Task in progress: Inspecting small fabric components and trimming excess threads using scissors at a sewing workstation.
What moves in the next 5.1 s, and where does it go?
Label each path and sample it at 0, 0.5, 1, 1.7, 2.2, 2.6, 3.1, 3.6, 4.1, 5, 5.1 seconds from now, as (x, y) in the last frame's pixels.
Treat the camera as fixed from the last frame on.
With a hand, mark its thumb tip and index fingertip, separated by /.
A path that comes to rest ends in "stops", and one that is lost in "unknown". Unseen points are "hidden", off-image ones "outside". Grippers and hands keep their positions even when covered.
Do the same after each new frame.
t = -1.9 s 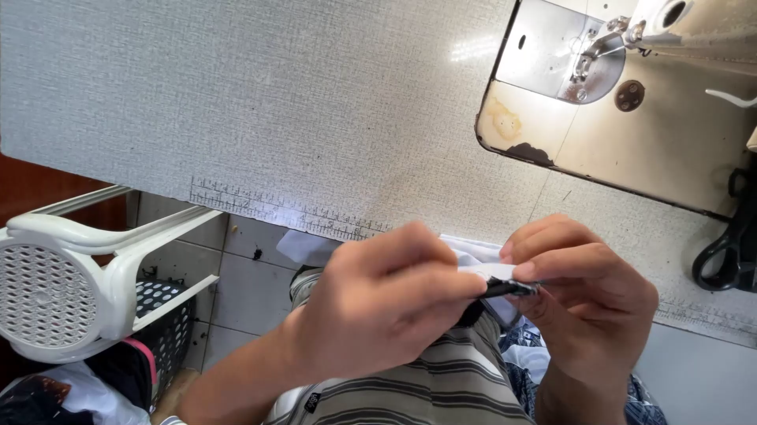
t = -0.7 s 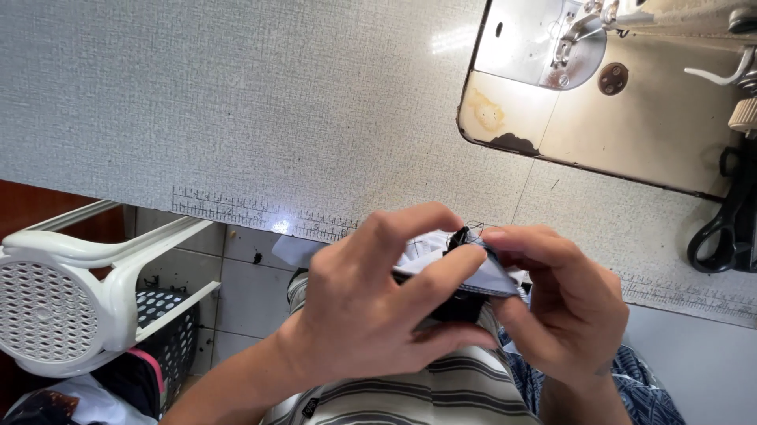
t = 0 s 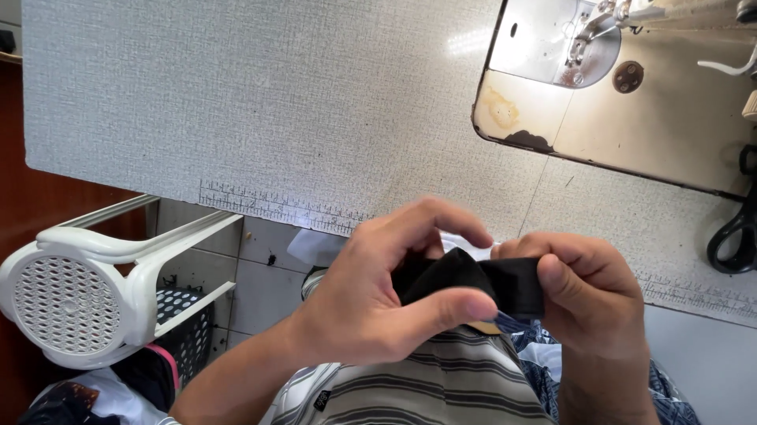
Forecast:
blue and yellow patterned garment with black collar and white reverse side: (479, 281) (488, 287) (548, 311) (518, 300) (508, 294) (513, 294) (484, 270) (469, 271) (463, 272) (472, 278) (476, 283)
left hand: (489, 303)/(482, 251) (490, 212)/(475, 220) (594, 293)/(560, 239) (544, 273)/(534, 242) (533, 265)/(518, 243) (543, 261)/(521, 257) (507, 229)/(483, 250) (507, 211)/(486, 240) (501, 207)/(483, 221) (487, 231)/(502, 215) (492, 236)/(506, 224)
right hand: (547, 261)/(529, 299) (515, 277)/(492, 252) (564, 267)/(568, 251) (539, 269)/(532, 260) (538, 276)/(526, 268) (538, 265)/(527, 262) (495, 298)/(497, 261) (483, 297)/(478, 284) (477, 317)/(480, 305) (501, 319)/(486, 292) (528, 280)/(498, 269)

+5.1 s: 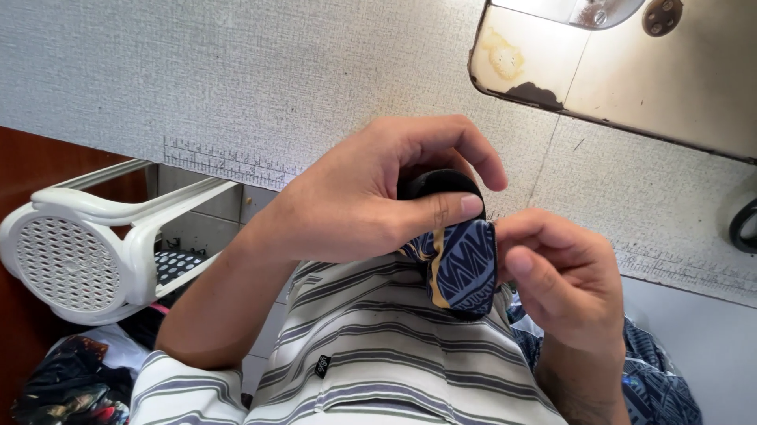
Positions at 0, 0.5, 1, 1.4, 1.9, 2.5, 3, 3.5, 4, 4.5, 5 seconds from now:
blue and yellow patterned garment with black collar and white reverse side: (458, 257) (468, 265) (479, 269) (479, 275) (469, 274) (476, 265) (454, 202) (499, 196) (496, 220) (516, 236) (531, 253)
left hand: (476, 204)/(493, 191) (509, 215)/(510, 205) (490, 245)/(509, 210) (500, 255)/(506, 211) (491, 239)/(485, 243) (502, 207)/(493, 213) (503, 85)/(496, 99) (585, 71)/(555, 83) (569, 172)/(566, 145) (557, 194)/(578, 154) (553, 223)/(589, 185)
right hand: (518, 255)/(486, 242) (517, 247)/(499, 242) (525, 244)/(505, 235) (533, 258)/(513, 260) (506, 264)/(504, 248) (515, 246)/(499, 242) (487, 239)/(501, 184) (534, 240)/(520, 200) (547, 210)/(518, 188) (541, 236)/(535, 220) (565, 223)/(541, 210)

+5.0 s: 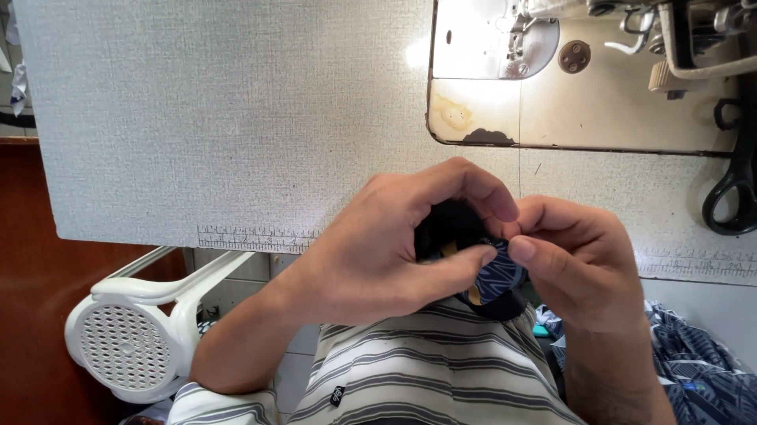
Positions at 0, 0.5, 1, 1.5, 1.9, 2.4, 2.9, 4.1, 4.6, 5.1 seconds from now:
blue and yellow patterned garment with black collar and white reverse side: (490, 276) (470, 278) (432, 247) (410, 242) (412, 251) (423, 265) (434, 274) (440, 221) (454, 223) (442, 201)
left hand: (489, 252)/(508, 219) (486, 242)/(491, 211) (444, 164)/(455, 169) (420, 116)/(420, 131) (433, 144)/(438, 149) (437, 233)/(453, 186) (453, 242)/(462, 196) (460, 105)/(432, 115) (467, 141)/(468, 123) (426, 126)/(453, 120)
right hand: (520, 245)/(500, 237) (515, 259)/(508, 264) (512, 240)/(473, 227) (466, 292)/(462, 289) (465, 291)/(447, 260) (478, 251)/(471, 236) (491, 240)/(496, 235) (482, 201)/(479, 191) (478, 200)/(478, 159) (472, 211)/(479, 146)

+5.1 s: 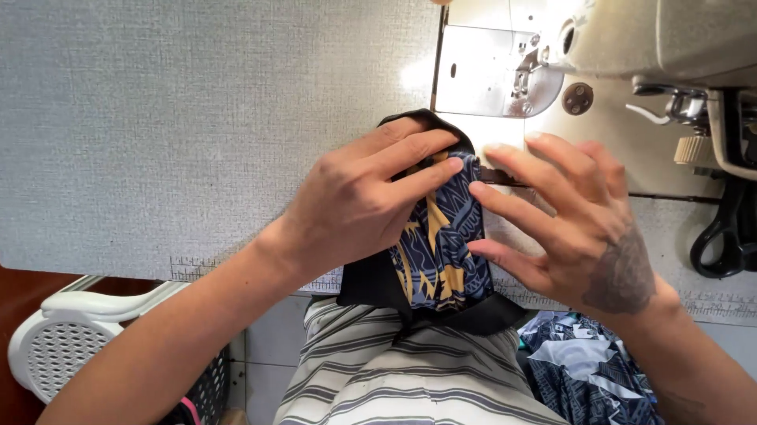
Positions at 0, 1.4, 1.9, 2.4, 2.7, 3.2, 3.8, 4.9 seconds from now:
left hand: (425, 166)/(453, 162) (462, 162)/(455, 160) (465, 171)/(456, 163) (466, 154)/(439, 173) (466, 154)/(441, 170) (461, 148)/(449, 156) (463, 151)/(439, 159) (471, 148)/(466, 147)
right hand: (466, 249)/(476, 184) (463, 248)/(473, 190) (468, 244)/(477, 198) (461, 243)/(475, 193) (482, 226)/(478, 193) (467, 212)/(470, 185) (463, 217)/(468, 173) (453, 183)/(505, 172)

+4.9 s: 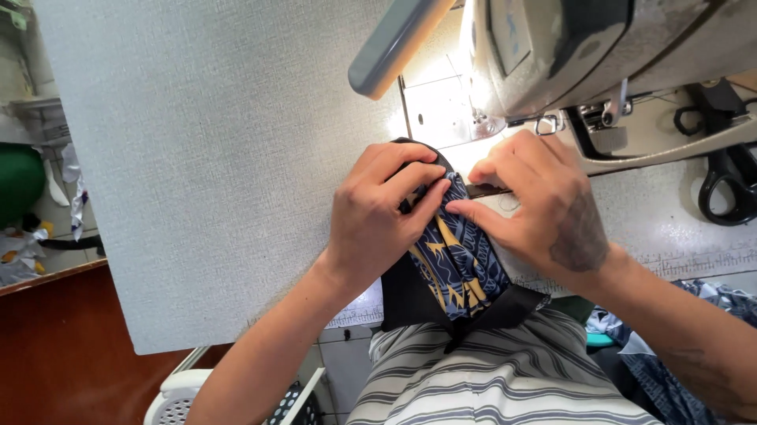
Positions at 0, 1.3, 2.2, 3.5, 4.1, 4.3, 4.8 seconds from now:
blue and yellow patterned garment with black collar and white reverse side: (452, 262) (575, 196) (602, 186) (541, 266) (536, 287) (558, 290) outside
left hand: (444, 176)/(439, 177) (541, 246)/(479, 180) (472, 178)/(457, 184) (525, 244)/(512, 212) (520, 271)/(506, 250) (537, 307)/(524, 263) outside

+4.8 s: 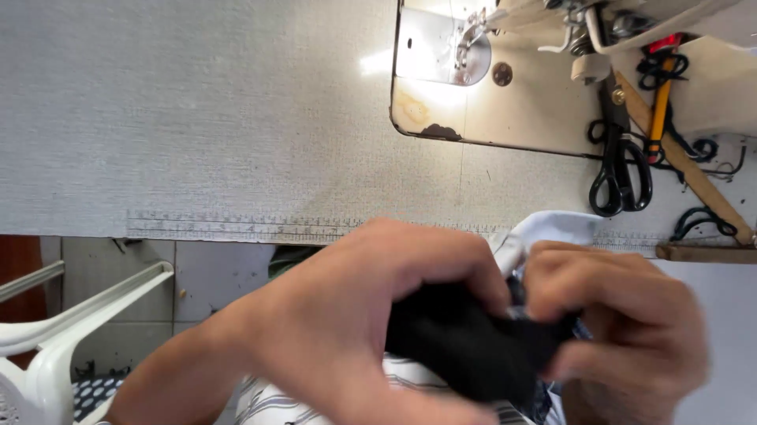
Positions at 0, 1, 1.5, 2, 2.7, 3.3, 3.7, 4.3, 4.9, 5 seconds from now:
blue and yellow patterned garment with black collar and white reverse side: (491, 336) (359, 340) (312, 346) (376, 312) (374, 282) (377, 302) (377, 306) (366, 300) (361, 286) (365, 288)
left hand: (491, 423)/(491, 327) (334, 340)/(333, 306) (279, 363)/(263, 342) (362, 292)/(365, 288) (356, 274)/(352, 286) (358, 290)/(360, 275) (356, 289)/(364, 282) (339, 291)/(347, 283) (339, 324)/(362, 320) (342, 321)/(361, 321)
right hand: (563, 377)/(537, 326) (377, 365)/(414, 390) (371, 361)/(382, 348) (392, 302)/(397, 295) (377, 293)/(391, 292) (404, 283)/(399, 280) (399, 289)/(399, 274) (399, 302)/(397, 275) (424, 309)/(443, 306) (424, 311)/(442, 306)

